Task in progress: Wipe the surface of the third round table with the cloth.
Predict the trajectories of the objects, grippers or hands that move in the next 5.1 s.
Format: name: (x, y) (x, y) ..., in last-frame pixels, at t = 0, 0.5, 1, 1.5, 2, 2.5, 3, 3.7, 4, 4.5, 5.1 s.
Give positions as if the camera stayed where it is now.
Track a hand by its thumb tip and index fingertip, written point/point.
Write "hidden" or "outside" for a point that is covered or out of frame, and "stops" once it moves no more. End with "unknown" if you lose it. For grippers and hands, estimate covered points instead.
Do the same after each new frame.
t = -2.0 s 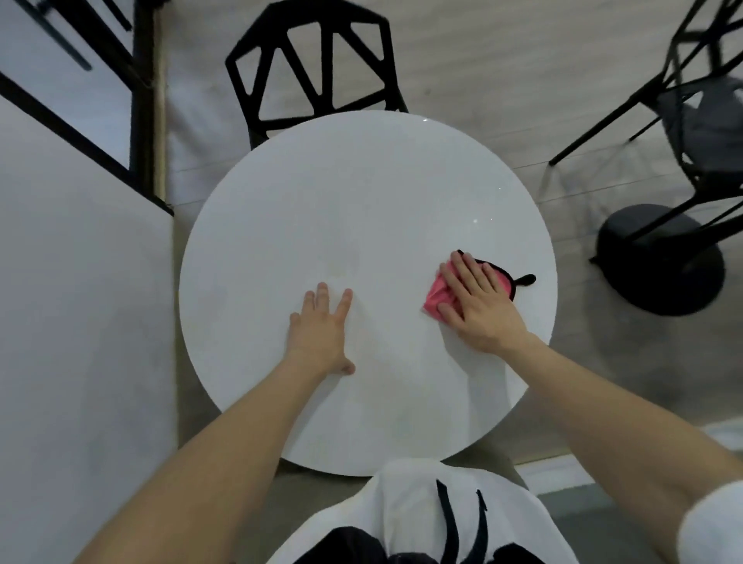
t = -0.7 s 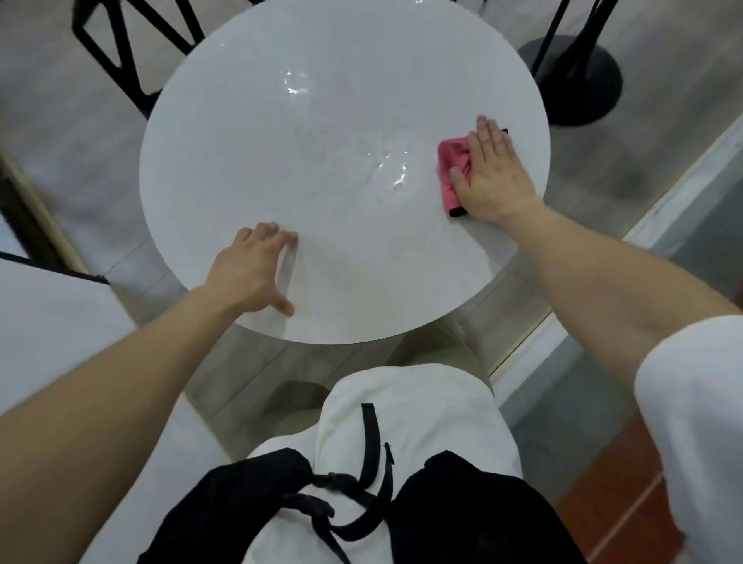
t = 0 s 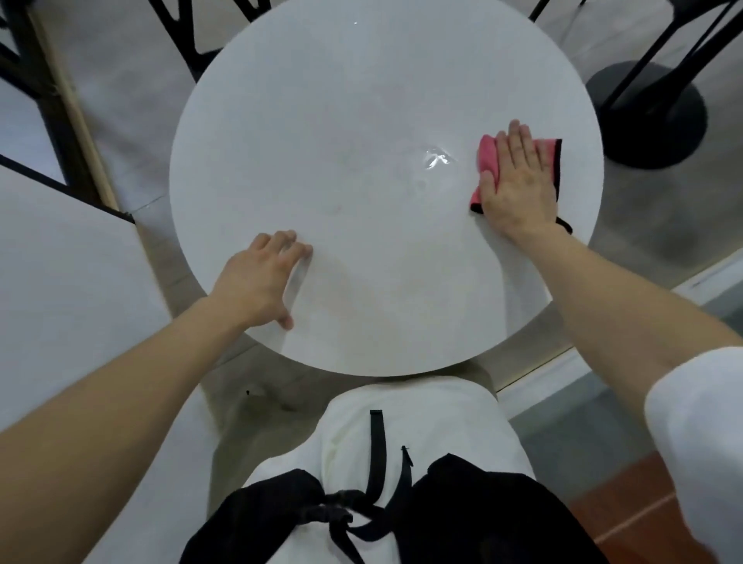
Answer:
pink cloth with black trim: (518, 174) (353, 291) (348, 309) (321, 312) (272, 302) (238, 279) (269, 260) (187, 166) (205, 136) (193, 172) (222, 260)
left hand: (301, 330)/(309, 242) (258, 298)/(268, 217) (258, 309)/(266, 227) (259, 306)/(269, 224) (210, 259)/(201, 219) (213, 282)/(199, 227) (219, 283)/(184, 221) (223, 287)/(212, 283) (221, 281)/(210, 284) (163, 266)/(165, 258) (144, 253)/(167, 227)
right hand: (487, 169)/(506, 134) (320, 293)/(324, 250) (316, 304)/(333, 262) (292, 312)/(303, 270) (241, 305)/(250, 264) (205, 292)/(197, 253) (260, 285)/(227, 264) (155, 189)/(142, 166) (180, 151)/(160, 127) (159, 191)/(154, 157) (192, 267)/(194, 225)

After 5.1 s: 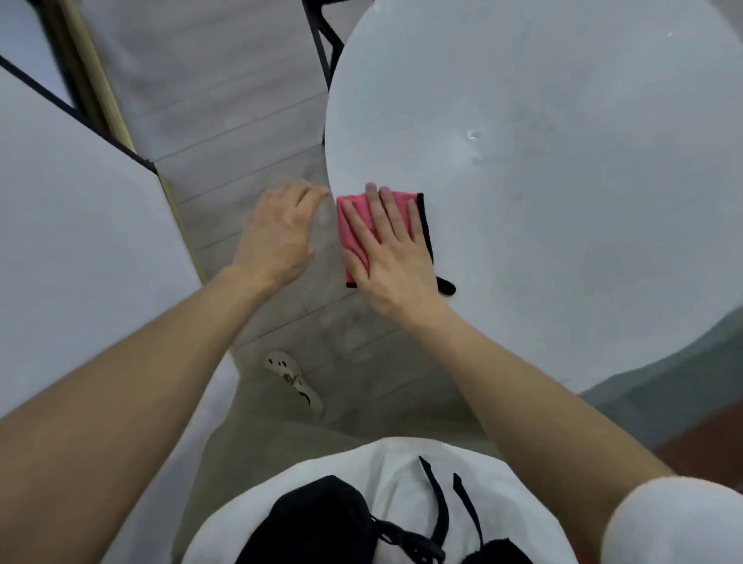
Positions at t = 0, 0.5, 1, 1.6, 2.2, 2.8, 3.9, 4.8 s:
pink cloth with black trim: (384, 240) (469, 249) (527, 219) (536, 181) (508, 183) (623, 137) (631, 75) (546, 48)
left hand: (305, 223)/(321, 194) (415, 203)/(402, 165) (477, 253)/(408, 176) (468, 247)/(416, 176) (406, 183)/(393, 79) (399, 186)/(386, 88) (408, 99)/(379, 36) (381, 66)/(346, 35)
right hand: (350, 245)/(357, 197) (447, 274)/(426, 233) (507, 242)/(491, 199) (516, 205)/(498, 161) (478, 188)/(480, 144) (588, 127)/(613, 91) (596, 68)/(619, 30) (517, 54)/(513, 12)

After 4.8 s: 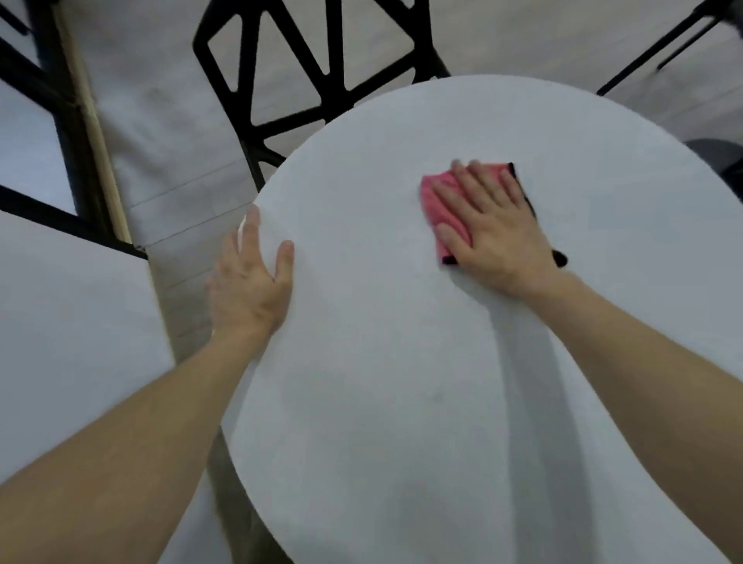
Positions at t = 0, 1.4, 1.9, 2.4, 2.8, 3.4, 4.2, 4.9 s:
pink cloth with black trim: (476, 213) (389, 141) (369, 136) (440, 114) (555, 110) (456, 172) (624, 478) (367, 401)
left hand: (286, 239)/(250, 206) (263, 251)/(244, 229) (260, 251)/(239, 229) (306, 205)/(267, 188) (304, 207)/(264, 187) (370, 231)/(376, 193) (385, 280)/(408, 245) (391, 278)/(410, 251)
right hand: (441, 221)/(437, 173) (359, 145)/(356, 103) (336, 132)/(348, 92) (412, 109)/(426, 67) (518, 98)/(551, 62) (425, 163)/(445, 126) (612, 431)/(682, 437) (345, 368)/(398, 355)

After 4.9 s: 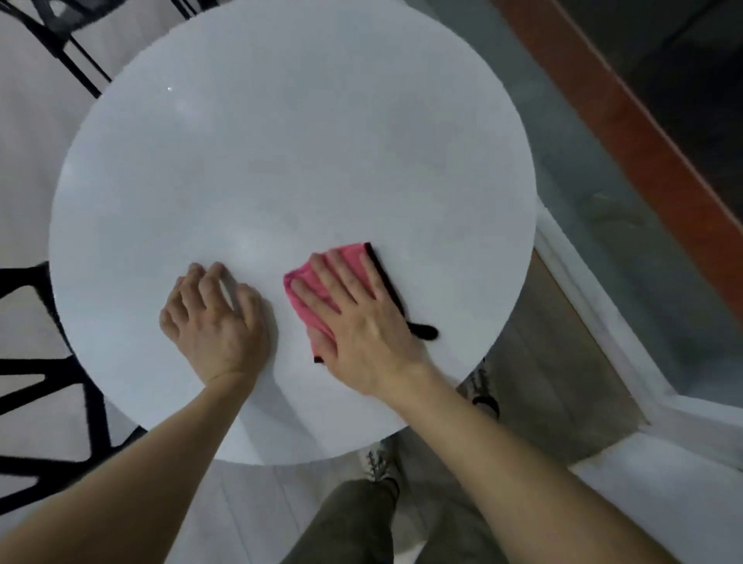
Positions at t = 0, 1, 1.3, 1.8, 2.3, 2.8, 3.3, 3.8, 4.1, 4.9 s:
pink cloth with black trim: (344, 300) (439, 333) (503, 246) (320, 396) (231, 347) (186, 293) (167, 269) (408, 371) (351, 364) (389, 152)
left hand: (238, 286)/(215, 270) (309, 306)/(301, 265) (309, 304)/(304, 264) (228, 323)/(222, 291) (139, 387)/(141, 358) (118, 410)/(124, 369) (100, 444)/(102, 403) (165, 400)/(166, 369) (246, 339)/(245, 307) (326, 248)/(299, 164)
right hand: (312, 322)/(299, 273) (399, 336)/(415, 284) (460, 257)/(481, 203) (282, 416)/(279, 362) (202, 379)/(190, 330) (154, 315)/(148, 267) (124, 290)/(122, 241) (371, 386)/(374, 326) (307, 376)/(313, 320) (366, 172)/(350, 129)

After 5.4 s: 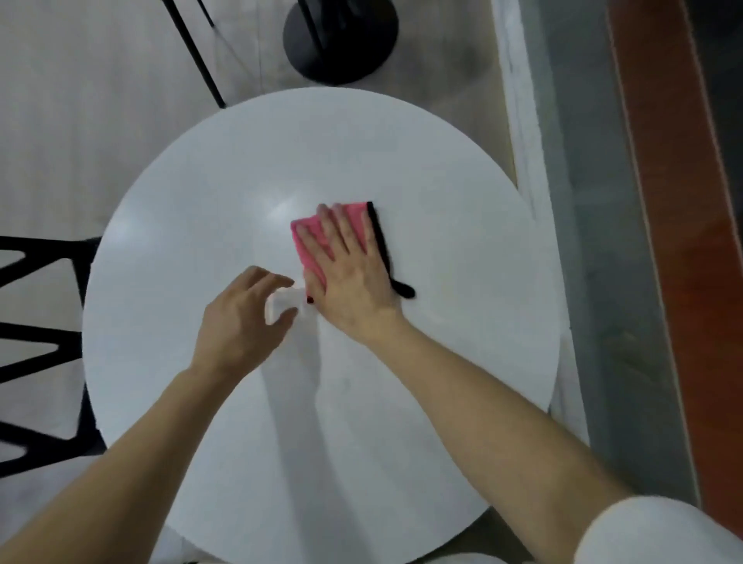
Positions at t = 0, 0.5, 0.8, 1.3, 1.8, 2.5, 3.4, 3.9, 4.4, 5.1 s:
pink cloth with black trim: (340, 250) (345, 223) (253, 257) (167, 219) (156, 192) (273, 126) (317, 116) (484, 190) (511, 237) (530, 289)
left hand: (299, 312)/(293, 280) (187, 268)/(178, 241) (156, 295)/(117, 222) (160, 291)/(111, 211) (162, 292)/(115, 215) (159, 292)/(113, 220) (278, 271)/(279, 169) (276, 276)/(283, 175) (366, 316)/(381, 205) (363, 318)/(382, 207)
right hand: (308, 266)/(307, 218) (309, 226)/(331, 181) (226, 272)/(223, 226) (145, 236)/(130, 197) (129, 210)/(119, 176) (243, 131)/(254, 89) (283, 118)/(295, 76) (449, 183)/(477, 142) (471, 237)/(489, 193) (490, 289)/(509, 241)

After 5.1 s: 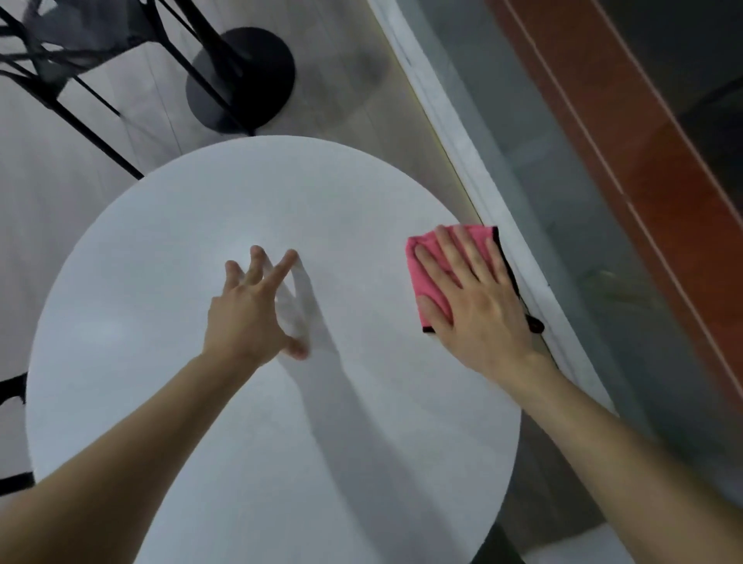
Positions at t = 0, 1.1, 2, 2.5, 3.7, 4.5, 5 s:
pink cloth with black trim: (461, 279) (367, 496) (212, 292) (292, 307) outside outside outside
left hand: (313, 362)/(295, 245) (257, 468)/(239, 394) (170, 487)/(111, 376) (170, 481)/(114, 377) (43, 518)/(59, 504) (142, 553)/(167, 530) (142, 554)/(167, 533)
right hand: (424, 292)/(425, 239) (325, 490)/(349, 444) (174, 314)/(174, 265) (256, 315)/(263, 266) outside/(120, 527) outside outside

